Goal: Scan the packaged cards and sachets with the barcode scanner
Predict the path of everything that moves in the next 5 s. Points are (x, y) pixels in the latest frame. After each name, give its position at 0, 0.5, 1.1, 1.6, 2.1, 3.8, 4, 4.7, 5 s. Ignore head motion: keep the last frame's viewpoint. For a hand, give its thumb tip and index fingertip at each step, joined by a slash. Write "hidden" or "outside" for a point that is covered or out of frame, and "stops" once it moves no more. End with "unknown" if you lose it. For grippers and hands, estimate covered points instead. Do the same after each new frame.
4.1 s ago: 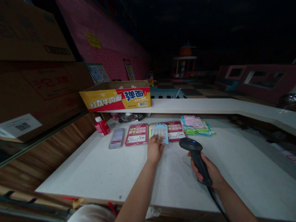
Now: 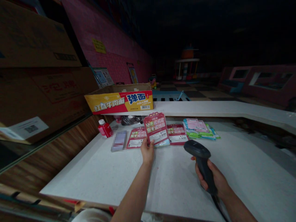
black barcode scanner: (202, 162) (209, 156) (209, 155) (208, 156) (208, 157) (207, 158) (203, 158) (201, 161) (201, 161)
red card packet: (156, 128) (163, 133) (178, 132) (178, 134) stops
red card packet: (136, 138) (136, 138) (136, 138) (136, 138) (136, 138) hidden (155, 128) (161, 128) (162, 128)
left hand: (154, 139)/(152, 138) (157, 139)/(155, 137) (175, 135)/(170, 134) (170, 143)/(166, 135) (153, 137)/(148, 134) unknown
right hand: (206, 159)/(193, 160) (212, 152)/(202, 150) (213, 151)/(202, 150) (211, 151)/(201, 150) (211, 153)/(201, 151) (209, 155)/(199, 152) (206, 155)/(196, 153) (204, 159)/(193, 160) (205, 159)/(193, 161)

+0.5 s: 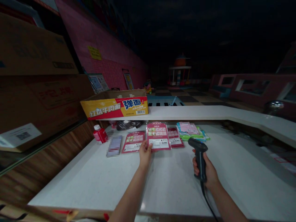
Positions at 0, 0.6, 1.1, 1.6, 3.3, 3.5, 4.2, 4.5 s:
black barcode scanner: (200, 156) (200, 155) (199, 155) (199, 157) (198, 158) (195, 158) (192, 160) (192, 161)
red card packet: (158, 136) (172, 135) stops
red card packet: (134, 142) (134, 142) (134, 142) (134, 142) hidden (150, 131) (156, 132) (156, 131)
left hand: (152, 142)/(150, 140) (169, 138)/(165, 137) (165, 146)/(161, 138) (149, 141)/(144, 138) unknown
right hand: (202, 152)/(193, 151) (203, 151)/(194, 151) (201, 151)/(193, 150) (201, 153)/(193, 152) (199, 154)/(191, 153) (196, 155)/(188, 154) (195, 158)/(185, 161) (196, 159)/(186, 161)

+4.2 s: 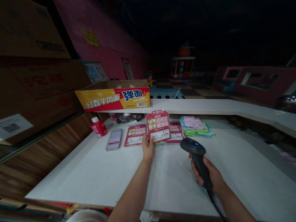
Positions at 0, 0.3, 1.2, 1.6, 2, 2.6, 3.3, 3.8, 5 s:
black barcode scanner: (198, 158) (198, 159) (204, 153) (204, 153) (205, 154) (204, 154) (205, 155) (200, 156) (202, 156)
red card packet: (158, 126) (159, 126) (175, 130) (175, 133) stops
red card packet: (135, 135) (135, 135) (135, 135) (135, 135) (135, 135) (137, 135) (146, 124) (156, 128) (155, 128)
left hand: (153, 136)/(152, 136) (154, 136)/(152, 136) (169, 132)/(166, 129) (173, 141)/(164, 136) (155, 135)/(150, 131) (136, 141)/(126, 136) (143, 131)/(139, 130) (152, 136)/(150, 135) (152, 136)/(150, 135)
right hand: (202, 157)/(190, 158) (202, 157)/(191, 158) (207, 148)/(198, 149) (207, 148)/(197, 149) (207, 149)/(197, 150) (206, 150)/(197, 150) (207, 150)/(197, 149) (203, 154)/(191, 153) (205, 150)/(195, 152)

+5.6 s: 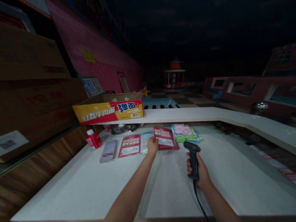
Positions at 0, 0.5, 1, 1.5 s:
left hand: (159, 138)/(158, 137) (165, 147)/(160, 143) (132, 151)/(125, 148) (129, 151)/(122, 147)

